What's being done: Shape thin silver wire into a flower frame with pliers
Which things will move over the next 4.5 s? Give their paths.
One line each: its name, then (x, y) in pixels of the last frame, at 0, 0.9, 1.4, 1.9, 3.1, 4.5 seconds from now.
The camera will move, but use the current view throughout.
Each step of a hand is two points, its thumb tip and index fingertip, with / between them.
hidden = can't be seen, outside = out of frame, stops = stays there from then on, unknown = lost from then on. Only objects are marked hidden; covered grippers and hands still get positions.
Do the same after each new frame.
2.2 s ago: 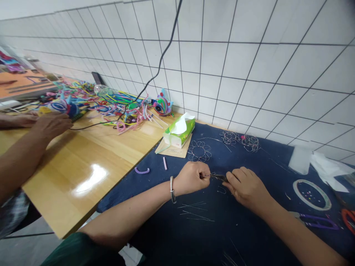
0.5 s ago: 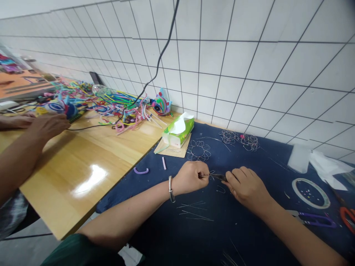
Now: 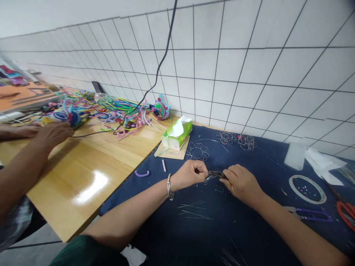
yellow-handled pliers: (222, 175) (233, 168) stops
silver wire flower frame: (209, 177) (214, 183) (219, 188) (217, 190) (210, 183) (214, 191)
left hand: (205, 175)/(205, 177) (215, 178)/(212, 180) (217, 178)/(218, 184) (217, 180)/(219, 184) (214, 172)/(213, 175) (216, 176)/(215, 180)
right hand: (224, 179)/(225, 175) (222, 174)/(220, 179) (225, 175)/(224, 181) (225, 177)/(225, 183) (218, 193)/(216, 187) (223, 183)/(223, 178)

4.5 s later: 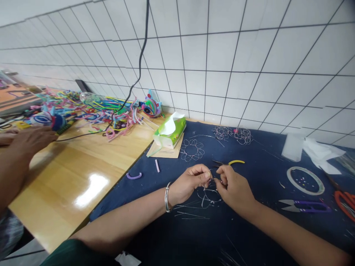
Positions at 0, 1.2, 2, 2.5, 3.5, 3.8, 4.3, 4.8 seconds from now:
silver wire flower frame: (209, 191) (209, 184) (208, 181) (208, 181) (208, 180) (207, 181) (207, 181) (207, 177)
left hand: (210, 175)/(209, 179) (206, 170)/(207, 172) (207, 170)/(206, 173) (206, 170)/(207, 172) (204, 169)/(206, 174) (204, 172)/(208, 175) (203, 167)/(205, 171) (201, 165)/(203, 167)
right hand: (219, 180)/(219, 175) (218, 180)/(220, 173) (218, 179)/(215, 173) (218, 178)/(215, 173) (218, 179)/(214, 175) (217, 180)/(213, 176) (216, 181)/(214, 169) (231, 177)/(227, 164)

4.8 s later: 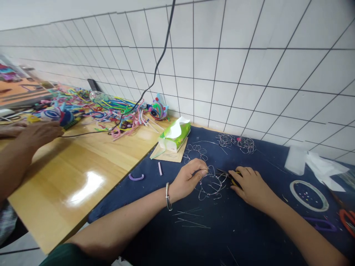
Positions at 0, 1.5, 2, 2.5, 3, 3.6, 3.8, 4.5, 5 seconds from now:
yellow-handled pliers: (231, 176) (231, 185) stops
silver wire flower frame: (211, 184) (211, 189) (210, 190) (209, 189) (209, 191) (209, 188) (210, 188) (207, 189) (206, 190)
right hand: (234, 186)/(230, 173) (235, 192)/(232, 182) (234, 192)/(232, 183) stops

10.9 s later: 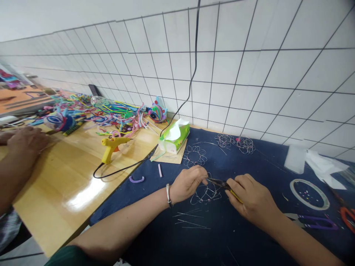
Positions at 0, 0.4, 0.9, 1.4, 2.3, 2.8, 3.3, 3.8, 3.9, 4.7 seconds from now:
yellow-handled pliers: (226, 186) (226, 185) (227, 186) (227, 187) (234, 176) (238, 180) stops
left hand: (202, 176)/(207, 180) (203, 176)/(208, 177) (206, 178)/(207, 177) (207, 176)/(206, 179) (206, 176)/(206, 178) (208, 182)/(210, 184) (211, 188)/(214, 187) (211, 181)/(210, 187) (211, 183)/(210, 187) (210, 179)/(210, 184)
right hand: (231, 192)/(228, 184) (232, 191)/(229, 184) (231, 191)/(230, 184) (231, 193)/(229, 187) (234, 182)/(234, 177) (218, 192)/(220, 192) (217, 190)/(221, 198) (216, 191)/(217, 199) (216, 192)/(218, 198) (215, 191)/(216, 196)

